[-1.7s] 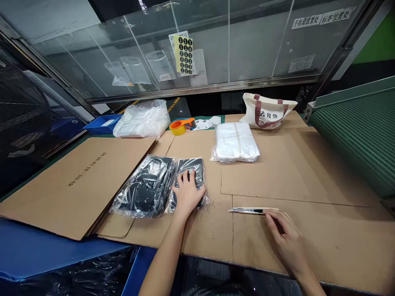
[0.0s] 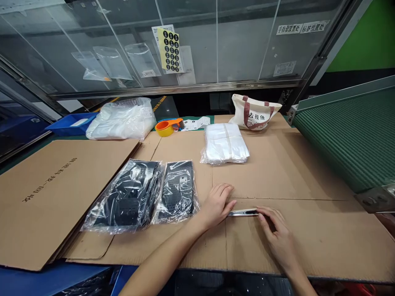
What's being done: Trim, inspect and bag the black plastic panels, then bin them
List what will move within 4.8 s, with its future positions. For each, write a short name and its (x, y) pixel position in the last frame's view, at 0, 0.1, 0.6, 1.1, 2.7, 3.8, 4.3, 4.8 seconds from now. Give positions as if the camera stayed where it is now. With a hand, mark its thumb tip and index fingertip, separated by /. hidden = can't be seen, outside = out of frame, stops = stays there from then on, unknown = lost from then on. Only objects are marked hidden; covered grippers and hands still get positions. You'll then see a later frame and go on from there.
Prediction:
black perforated plastic panel: hidden hidden hidden hidden hidden outside outside (286, 142)
left hand: (235, 200)/(236, 189) (235, 201)/(236, 190) (235, 201)/(235, 188) (237, 203)/(235, 189) (163, 189)/(158, 171) (242, 218)/(251, 209) (242, 219)/(255, 212) (239, 205)/(239, 185)
right hand: (260, 216)/(256, 212) (260, 216)/(256, 212) (261, 216)/(256, 212) (261, 216)/(257, 211) (260, 214)/(256, 209) outside outside (286, 177)/(282, 170)

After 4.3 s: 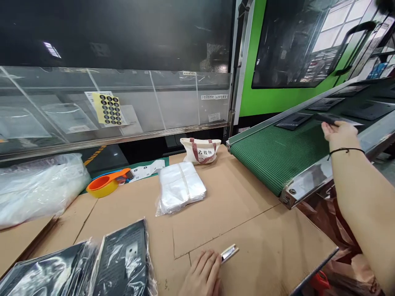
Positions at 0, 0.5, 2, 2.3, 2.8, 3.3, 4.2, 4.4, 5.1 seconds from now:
black perforated plastic panel: (338, 120) (222, 179) (205, 224) (206, 222) (205, 224) (204, 222) (204, 218) (202, 218) (195, 220)
left hand: (214, 274)/(223, 256) (201, 260)/(200, 231) (174, 238)/(179, 240) (187, 243)/(180, 230) (174, 239)/(176, 225) (165, 241)/(169, 223) (160, 249)/(170, 223) (162, 245)/(167, 224) (169, 245)/(161, 227)
right hand: (336, 102)/(318, 108) (228, 210)/(227, 203) (226, 197)/(219, 204) (227, 197)/(220, 204) (225, 197)/(218, 206) (224, 197)/(216, 204) (229, 196)/(217, 203) (229, 198)/(217, 206) (217, 213)/(214, 199)

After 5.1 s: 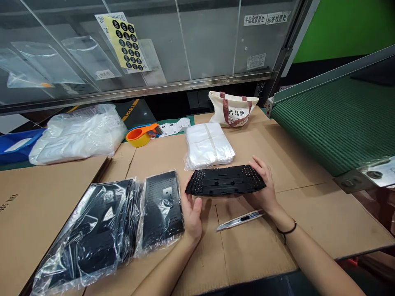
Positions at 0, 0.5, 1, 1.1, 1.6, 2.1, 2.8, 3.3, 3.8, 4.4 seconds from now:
black perforated plastic panel: (225, 180) (229, 175) (231, 175) (232, 175) (233, 176) (234, 176) (237, 176) (237, 176) (236, 176) (228, 176)
left hand: (200, 196)/(190, 179) (206, 198)/(191, 183) (207, 198)/(193, 184) (207, 198)/(193, 184) (211, 201)/(191, 180) (216, 204)/(195, 180) (217, 204)/(199, 180) (216, 203)/(199, 180) (214, 201)/(197, 179) (202, 202)/(187, 182)
right hand: (247, 178)/(249, 164) (248, 177)/(261, 156) (251, 177)/(263, 156) (251, 176)/(263, 156) (251, 173)/(258, 155) (250, 173)/(255, 156) (253, 173)/(259, 156) (253, 173)/(260, 155) (251, 175)/(264, 155) (249, 174)/(249, 171)

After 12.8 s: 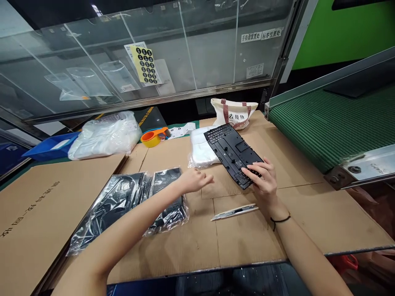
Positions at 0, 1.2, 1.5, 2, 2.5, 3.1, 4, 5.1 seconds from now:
black perforated plastic panel: (235, 155) (240, 151) (242, 150) (242, 151) (240, 153) (228, 160) (231, 184) (223, 205)
clear plastic bag: hidden hidden hidden (209, 146) (208, 148) (206, 149) (206, 156) (201, 179)
left hand: (213, 180)/(205, 180) (208, 154)/(209, 156) (213, 157)/(214, 157) (208, 151)/(206, 154) (210, 148)/(207, 149) (210, 145)/(209, 147) (207, 153)/(202, 160) (224, 182)/(225, 169)
right hand: (253, 173)/(241, 170) (258, 169)/(248, 165) (263, 167)/(251, 162) (252, 166)/(251, 162) (248, 168)/(249, 164) (237, 174)/(237, 177) (252, 186)/(251, 185) (235, 213)/(231, 208)

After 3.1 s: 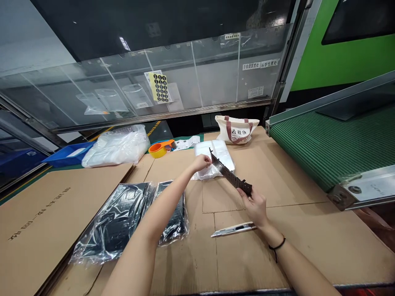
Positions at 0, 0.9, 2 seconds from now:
black perforated plastic panel: (230, 174) (233, 198) (224, 220)
clear plastic bag: (210, 162) (209, 169) (203, 192)
left hand: (213, 159)/(212, 160) (210, 166)/(205, 173) (226, 196)/(227, 183)
right hand: (239, 189)/(239, 191) (253, 201)/(252, 201) (235, 229)/(232, 224)

